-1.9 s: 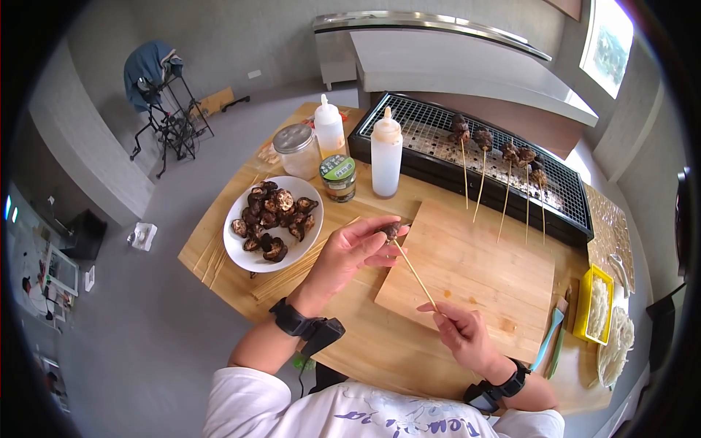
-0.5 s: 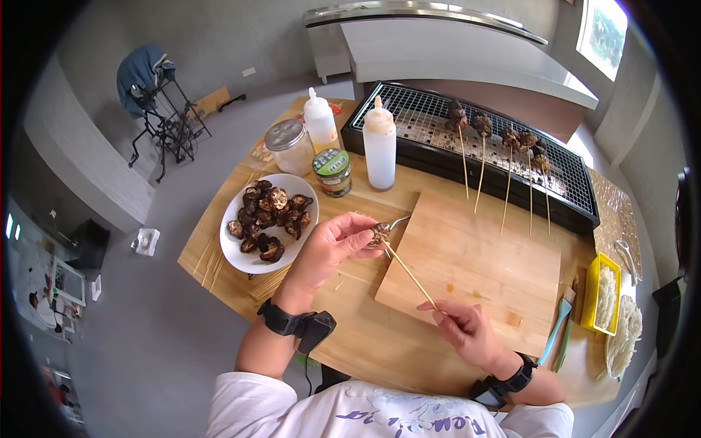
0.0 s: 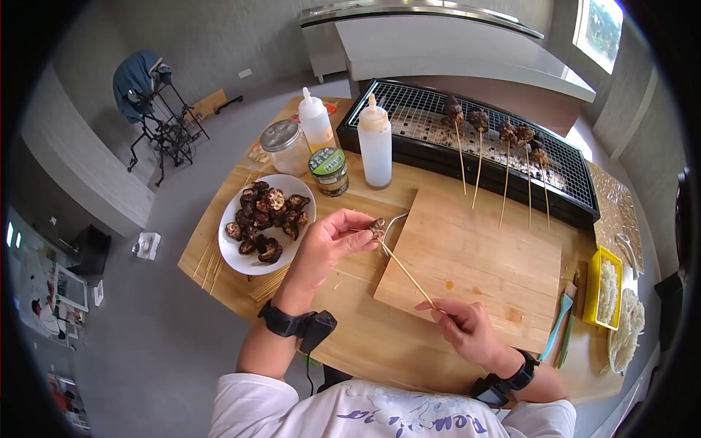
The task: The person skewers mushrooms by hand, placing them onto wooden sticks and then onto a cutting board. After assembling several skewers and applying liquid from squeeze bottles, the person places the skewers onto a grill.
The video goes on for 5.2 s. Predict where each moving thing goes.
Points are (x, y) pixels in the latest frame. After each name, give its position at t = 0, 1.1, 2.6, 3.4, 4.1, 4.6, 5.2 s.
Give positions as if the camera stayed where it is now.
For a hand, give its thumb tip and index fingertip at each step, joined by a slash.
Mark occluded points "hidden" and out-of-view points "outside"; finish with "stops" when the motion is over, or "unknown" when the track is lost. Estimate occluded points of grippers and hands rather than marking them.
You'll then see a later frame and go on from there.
brown shiitake mushroom: (376, 230) (396, 264) (398, 262) (397, 264) (397, 264) (396, 267) (390, 275)
pale patterned shiitake mushroom: (274, 198) (272, 206) (369, 228) (368, 230) (372, 236) (371, 239) (360, 253)
left hand: (368, 233)/(370, 222) (274, 212)/(274, 199) (366, 237)/(363, 218) (366, 244)/(360, 224) (369, 249)/(364, 227) (366, 244)/(362, 229) (360, 245)/(370, 234)

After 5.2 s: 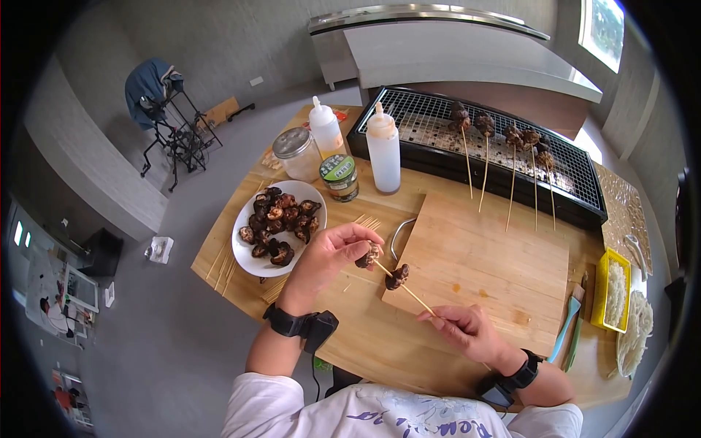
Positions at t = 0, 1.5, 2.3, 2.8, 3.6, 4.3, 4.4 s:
brown shiitake mushroom: (398, 277) (403, 269) (406, 266) stops
pale patterned shiitake mushroom: (368, 255) (368, 231) (379, 242) (395, 257) (392, 252) stops
left hand: (368, 247)/(379, 237) (356, 232)/(372, 216) (372, 245)/(382, 226) (388, 268)/(396, 242) (392, 267)/(397, 238) (275, 218)/(274, 205) (277, 215)/(275, 203)
right hand: (435, 323)/(422, 321) (440, 318)/(425, 317) (440, 315)/(424, 316) (439, 314)/(423, 315) (441, 306)/(423, 309) stops

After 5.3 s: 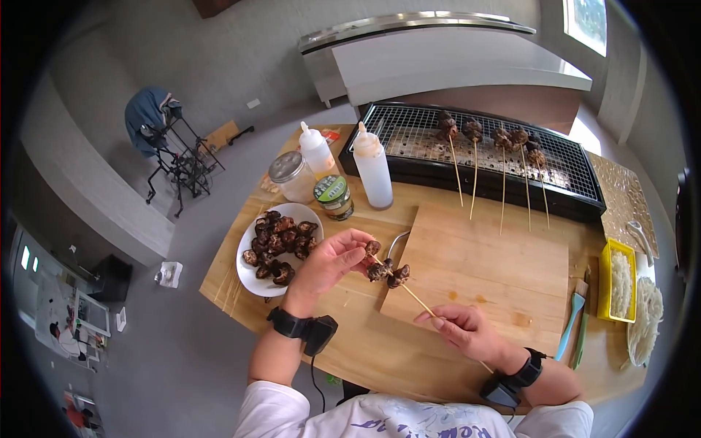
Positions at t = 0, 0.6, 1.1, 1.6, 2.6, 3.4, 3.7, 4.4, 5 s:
wooden skewer: hidden (429, 314) (429, 314) (429, 315) (436, 306) (504, 271) (511, 276) stops
brown shiitake mushroom: hidden (398, 278) (398, 280) (397, 280) (406, 269) (475, 234) stops
pale patterned shiitake mushroom: hidden (378, 273) (378, 276) (379, 278) (389, 265) (468, 229) stops
small shiitake mushroom: (372, 247) (373, 252) (378, 259) (377, 261) (386, 252) (462, 218) (469, 220) stops
left hand: (359, 247)/(371, 240) (363, 257)/(371, 246) (371, 268)/(376, 250) (372, 268)/(377, 252) (358, 247)/(367, 233) (338, 246)/(341, 241) (276, 263)/(272, 259) (304, 308)/(295, 306) (297, 309)/(295, 308)

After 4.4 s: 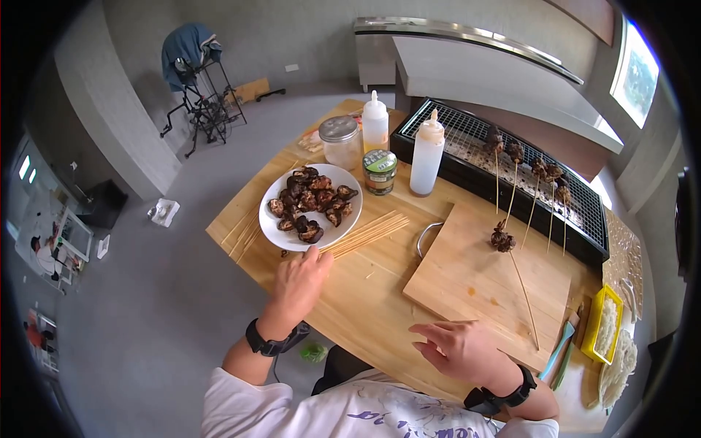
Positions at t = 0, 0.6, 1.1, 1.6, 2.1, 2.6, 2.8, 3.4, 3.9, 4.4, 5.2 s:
wooden skewer: hidden (352, 268) (330, 266) (482, 286) (445, 301) (458, 292) stops
dark shiitake mushroom: (310, 231) (310, 231) (310, 231) (310, 231) (314, 230) (391, 209) (415, 203) (409, 214) (408, 214) (405, 211) (411, 220)
left hand: (326, 270)/(320, 266) (318, 271)/(318, 269) (307, 281)/(307, 280) (421, 314)/(423, 307) (315, 239)/(317, 220) (382, 210)/(397, 197) (400, 200)/(421, 193) (397, 210)/(416, 205) (398, 213)/(410, 204) (400, 212)/(408, 205) (410, 227)/(410, 213)
right hand: (422, 346)/(420, 334) (429, 344)/(421, 336) (427, 343)/(420, 334) (470, 295)/(451, 299) (449, 306)/(438, 322) (462, 301)/(448, 313) (464, 302)/(449, 312) (459, 302)/(444, 303) (461, 299)/(444, 303) (459, 298)/(444, 303) (459, 300)/(449, 295)

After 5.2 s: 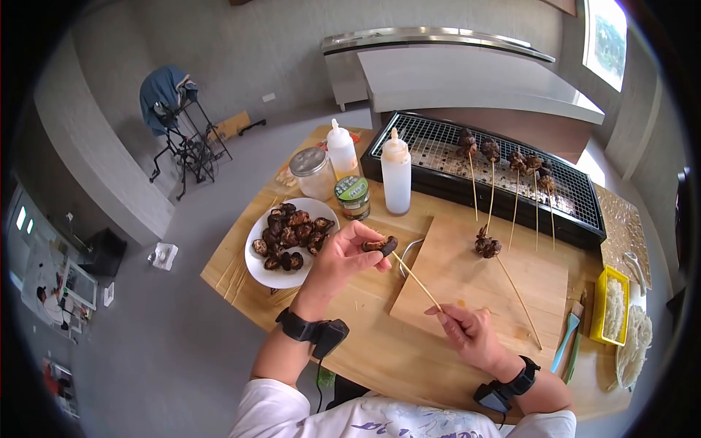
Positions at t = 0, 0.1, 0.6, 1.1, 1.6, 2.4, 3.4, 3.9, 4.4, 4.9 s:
dark shiitake mushroom: (381, 246) (381, 246) (379, 245) (379, 243) (356, 219) (386, 236) (388, 243) (390, 244) (392, 246) (396, 246)
left hand: (379, 255)/(380, 240) (379, 255)/(379, 240) (380, 252)/(381, 237) (381, 253)/(382, 233) (338, 217)/(359, 221) (368, 233)/(378, 232) (388, 250)/(386, 237) (389, 252)/(388, 238) (391, 253)/(392, 238) (393, 253)/(394, 240)

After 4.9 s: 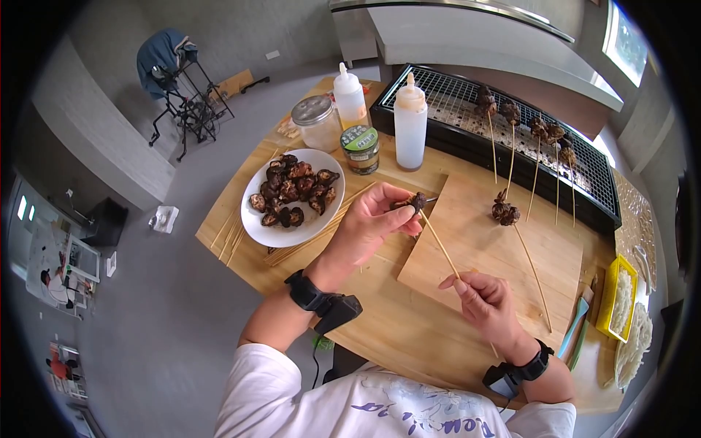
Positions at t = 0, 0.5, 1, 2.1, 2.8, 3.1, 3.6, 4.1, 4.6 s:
dark shiitake mushroom: (412, 203) (410, 198) (407, 200) (401, 192) (407, 192) (417, 203) (437, 224) (428, 231) (424, 234)
left hand: (406, 211)/(408, 196) (408, 206)/(405, 193) (409, 207)/(399, 198) (384, 184)/(403, 184) (396, 195)/(405, 184) (406, 207)/(411, 192) (426, 229)/(431, 214) (312, 180)/(310, 165) (322, 176)/(318, 166)

